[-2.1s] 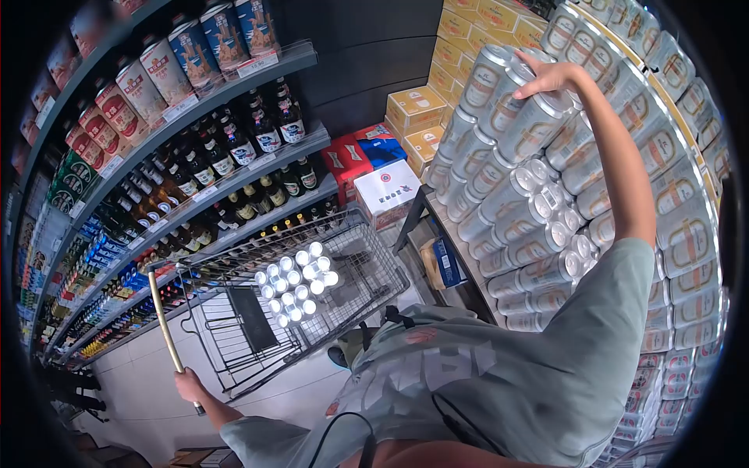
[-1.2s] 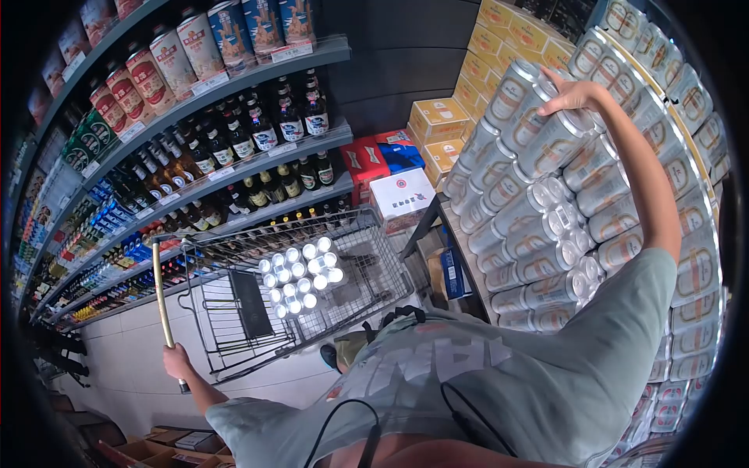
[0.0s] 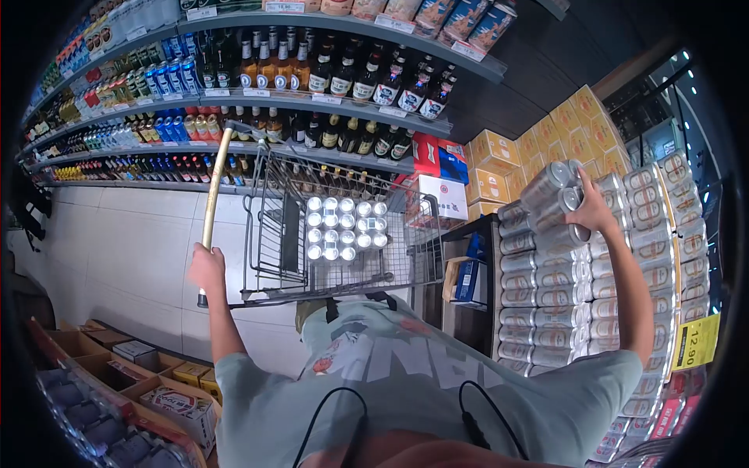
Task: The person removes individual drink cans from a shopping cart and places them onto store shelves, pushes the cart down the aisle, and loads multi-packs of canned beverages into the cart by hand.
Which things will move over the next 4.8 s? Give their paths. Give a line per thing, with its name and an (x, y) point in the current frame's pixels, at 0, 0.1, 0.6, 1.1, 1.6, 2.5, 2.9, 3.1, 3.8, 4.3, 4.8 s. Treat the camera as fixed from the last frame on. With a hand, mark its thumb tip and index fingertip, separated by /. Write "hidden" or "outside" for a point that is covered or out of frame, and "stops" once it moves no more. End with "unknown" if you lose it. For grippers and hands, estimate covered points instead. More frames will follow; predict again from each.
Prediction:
wire shopping cart: (334, 228) (333, 230) (330, 235) (327, 238) (324, 252) (316, 254) (318, 253) (319, 241) (328, 236) (327, 233) (316, 230)
six-pack of silver beer cans: (555, 204) (516, 221) (367, 265) (414, 232) (404, 227) (395, 224) stops
left hand: (213, 249)/(204, 253) (212, 249)/(203, 254) (213, 247)/(203, 254) (213, 248)/(204, 254) (209, 247)/(201, 255) (209, 247)/(202, 255) (204, 247)/(195, 252) (207, 243)/(196, 245) (210, 242)/(195, 241) (211, 240)/(195, 239) (210, 241)/(191, 233)
right hand: (567, 221)/(581, 165) (530, 236)/(539, 177) (377, 282)/(362, 226) (412, 237)/(422, 202) (398, 232)/(410, 208) (390, 224)/(407, 207) (395, 274)/(397, 266) (382, 277)/(380, 272) unknown

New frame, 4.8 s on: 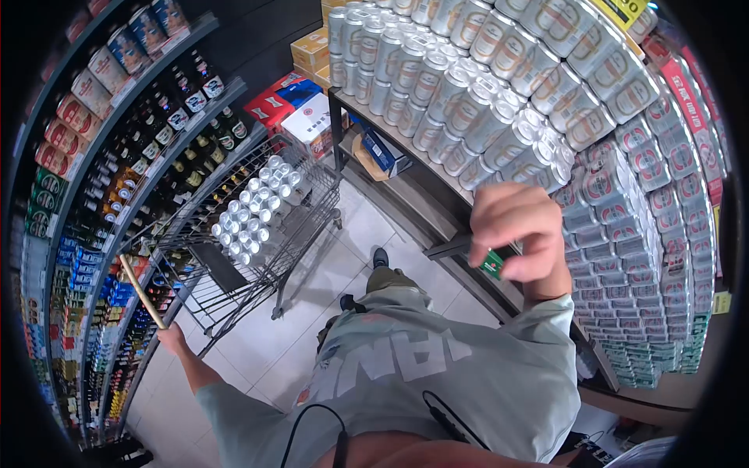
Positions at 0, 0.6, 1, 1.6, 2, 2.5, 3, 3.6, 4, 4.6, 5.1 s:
six-pack of silver beer cans: (532, 167) (528, 147) (529, 143) (528, 142) (525, 146) (520, 148) (515, 170) (453, 243) (377, 258) (249, 198) (258, 196)
left hand: (172, 322)/(161, 330) (407, 169)/(410, 158) (570, 99)/(586, 86) (588, 114)/(597, 102) (426, 176)/(425, 170) (318, 305)/(318, 308) (332, 310)/(333, 311) (309, 328)/(312, 328) (307, 366)/(310, 365) (330, 353)/(333, 352) (313, 339)/(316, 338)
right hand: (497, 273)/(480, 243) (541, 166)/(545, 115) (534, 162)/(545, 115) (535, 163)/(544, 116) (541, 173)/(538, 117) (541, 175)/(535, 117) (528, 194)/(532, 133) (477, 256)/(464, 196) (414, 261)/(367, 224) (285, 183)/(243, 188) (288, 196)/(256, 204)

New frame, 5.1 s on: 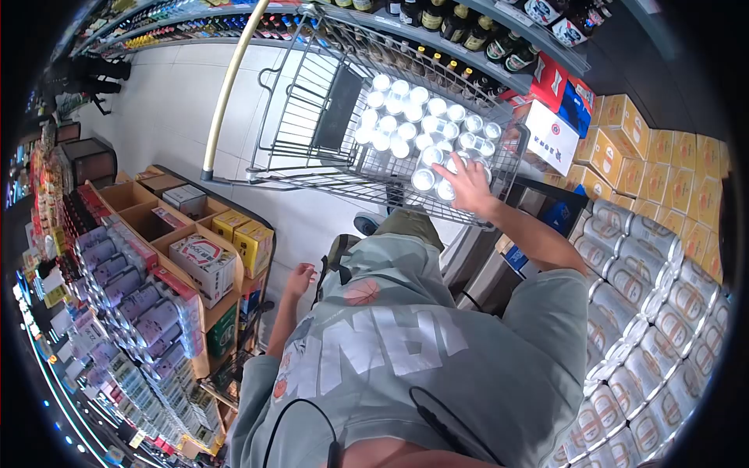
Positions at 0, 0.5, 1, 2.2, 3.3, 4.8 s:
left hand: (311, 269)/(314, 268) (317, 259)/(319, 256) (364, 192)/(373, 170) unknown
right hand: (457, 202)/(435, 165) (448, 191)/(435, 169) (458, 170)/(461, 156) unknown

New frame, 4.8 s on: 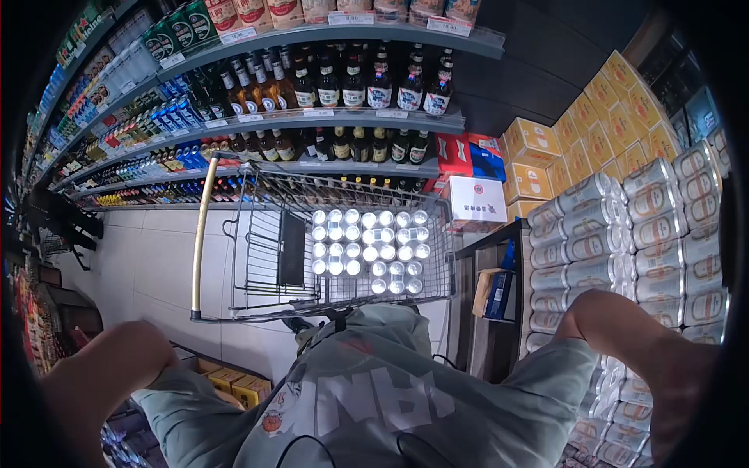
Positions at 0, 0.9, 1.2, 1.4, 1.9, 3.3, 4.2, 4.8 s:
wire shopping cart: (342, 246) (342, 246) (337, 235) (335, 239) (333, 238) (337, 271) (423, 305) (423, 305)

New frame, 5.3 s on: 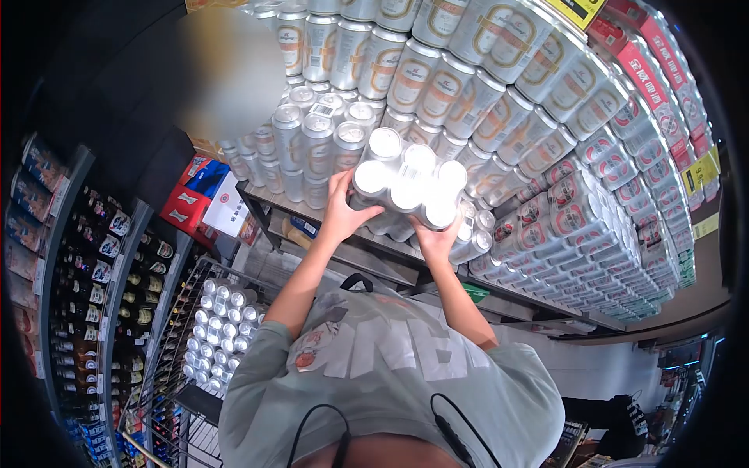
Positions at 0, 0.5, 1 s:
six-pack of silver beer cans: (408, 187) (406, 206) (413, 247)
left hand: (378, 210)/(356, 171) (376, 230)/(354, 195) (375, 289)/(342, 232)
right hand: (409, 220)/(451, 198) (416, 245)/(445, 219) (463, 301)/(468, 257)

